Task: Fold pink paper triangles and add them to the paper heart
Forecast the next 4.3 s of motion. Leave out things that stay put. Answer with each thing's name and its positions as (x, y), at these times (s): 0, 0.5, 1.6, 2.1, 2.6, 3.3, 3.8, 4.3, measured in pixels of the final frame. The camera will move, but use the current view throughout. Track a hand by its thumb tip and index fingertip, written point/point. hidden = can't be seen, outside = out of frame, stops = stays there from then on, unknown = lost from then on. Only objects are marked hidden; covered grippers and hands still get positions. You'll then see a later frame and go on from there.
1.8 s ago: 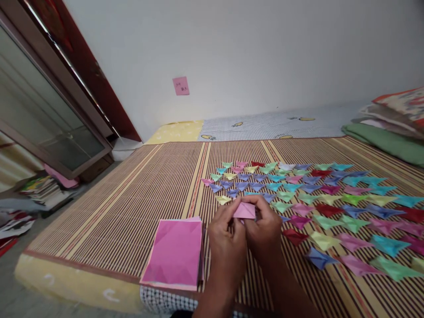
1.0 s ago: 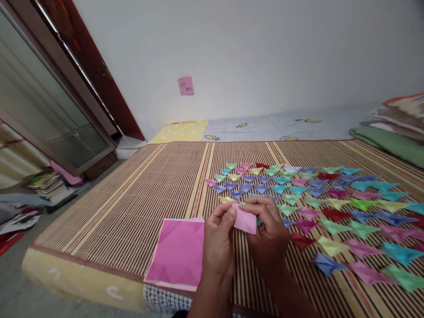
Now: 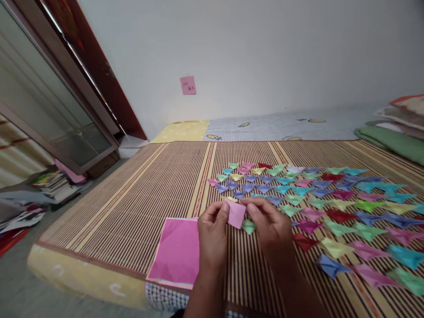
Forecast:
small folded pink paper: (236, 214) (240, 218) (242, 225) (235, 224) (234, 218) (224, 214) (234, 219) (228, 210)
left hand: (230, 203)/(232, 206) (237, 205)/(241, 207) (239, 209)/(245, 213) (233, 208)/(235, 213) (229, 205)/(228, 212) (221, 202)/(218, 206) (232, 207)/(230, 212) (220, 201)/(219, 204)
right hand: (248, 205)/(241, 204) (243, 206)/(242, 209) (239, 208)/(241, 210) (236, 210)/(241, 223) (230, 223)/(232, 227) (229, 220)/(233, 232) (239, 210)/(243, 222) (238, 208)/(245, 221)

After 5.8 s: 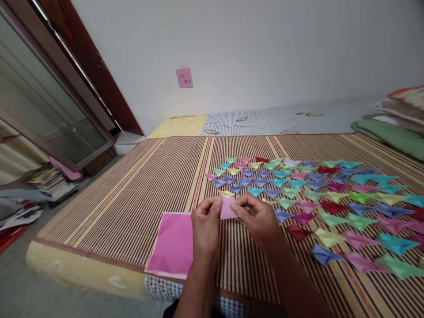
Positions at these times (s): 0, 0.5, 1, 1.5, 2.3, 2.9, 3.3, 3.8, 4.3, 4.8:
left hand: (222, 198)/(223, 203) (224, 198)/(222, 192) (231, 206)/(231, 201) (230, 214)/(233, 201) (228, 210)/(231, 203) (229, 204)/(231, 209) (232, 205)/(233, 203) (231, 204)/(235, 206) (226, 200)/(225, 205) (227, 203)/(228, 203)
right hand: (232, 205)/(237, 212) (230, 205)/(235, 211) (240, 197)/(237, 192) (242, 209)/(237, 204) (242, 209)/(235, 206) (237, 202)/(239, 211) (235, 201)/(236, 208) (235, 204)/(231, 207) (242, 195)/(245, 195) (236, 201)/(236, 199)

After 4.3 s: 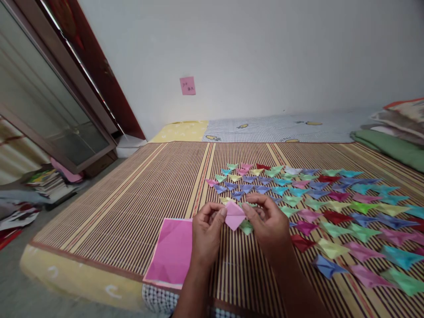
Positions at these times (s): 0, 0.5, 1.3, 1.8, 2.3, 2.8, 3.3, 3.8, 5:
small folded pink paper: (234, 216) (234, 214) (235, 217) (239, 218) (238, 221) (239, 223) (241, 224) (242, 230) (245, 221)
left hand: (228, 208)/(227, 213) (230, 210)/(230, 211) (230, 209)/(234, 208) (235, 212)/(238, 211) (234, 211)/(234, 212) (235, 212)/(230, 209) (245, 221)/(240, 225) (241, 217)/(237, 234) (240, 216)/(242, 235)
right hand: (244, 203)/(248, 203) (239, 208)/(239, 207) (238, 209)/(236, 208) (242, 207)/(242, 214) (240, 209)/(241, 216) (238, 210)/(235, 208) (242, 210)/(241, 213) (239, 211)/(236, 215) (243, 206)/(243, 214)

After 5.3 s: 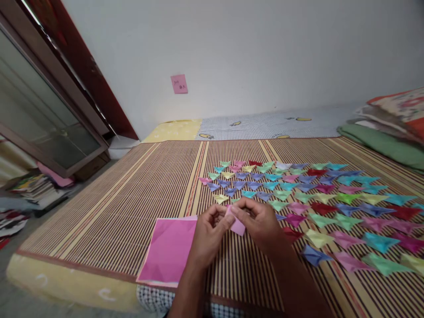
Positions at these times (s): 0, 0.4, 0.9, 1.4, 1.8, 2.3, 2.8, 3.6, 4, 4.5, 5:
small folded pink paper: (236, 221) (224, 211) (225, 211) (219, 205) (221, 210) (220, 202) (219, 202) (223, 204) (220, 207) (222, 209) (222, 212)
left hand: (234, 213)/(234, 217) (224, 209)/(219, 213) (230, 216)/(225, 217) (225, 209)/(218, 204) (221, 208)/(221, 209) (217, 206)/(221, 204) (215, 209)/(216, 197) (219, 208)/(220, 199) (215, 206)/(216, 202) (219, 208)/(221, 206) (224, 207)/(216, 204)
right hand: (230, 207)/(231, 214) (228, 206)/(230, 200) (229, 207)/(230, 212) (229, 207)/(227, 215) (230, 206)/(225, 208) (227, 206)/(226, 211) (227, 207)/(227, 211) (229, 205)/(229, 207) (226, 208)/(225, 210) (224, 207)/(221, 205) (228, 206)/(225, 210)

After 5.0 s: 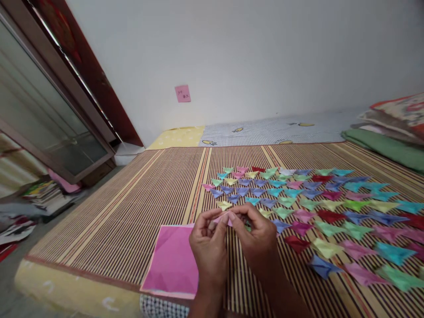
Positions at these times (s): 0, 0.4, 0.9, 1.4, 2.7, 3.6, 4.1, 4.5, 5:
small folded pink paper: (227, 219) (233, 220) (236, 224) (228, 217) (223, 219) (224, 216) (226, 217) (228, 215) (230, 216)
left hand: (228, 214)/(220, 211) (234, 217)/(236, 228) (237, 222)/(234, 234) (224, 215)/(222, 231) (221, 213)/(218, 215) (229, 213)/(223, 214) (231, 218)/(225, 209) (234, 217)/(216, 195) (228, 214)/(224, 205)
right hand: (232, 213)/(229, 217) (235, 210)/(236, 216) (235, 214)/(236, 223) (232, 216)/(237, 230) (227, 223)/(226, 223) (234, 215)/(227, 219) (234, 214)/(230, 215) (235, 212)/(233, 213) (237, 210)/(237, 219)

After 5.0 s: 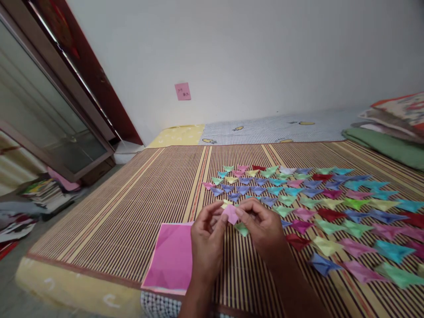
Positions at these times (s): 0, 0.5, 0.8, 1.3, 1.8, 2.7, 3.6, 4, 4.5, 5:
left hand: (229, 212)/(224, 204) (233, 214)/(231, 222) (229, 215)/(227, 212) (224, 218)/(223, 212) (220, 215)/(222, 216) (221, 214)/(222, 213) (222, 213)/(220, 215) (224, 214)/(221, 216) (225, 215)/(221, 218) (226, 213)/(219, 213)
right hand: (237, 208)/(238, 217) (230, 212)/(228, 218) (235, 208)/(235, 214) (231, 213)/(229, 211) (228, 216)/(227, 220) (227, 213)/(228, 217) (226, 211)/(228, 220) (225, 211)/(229, 221) (226, 213)/(229, 221) (226, 210)/(233, 214)

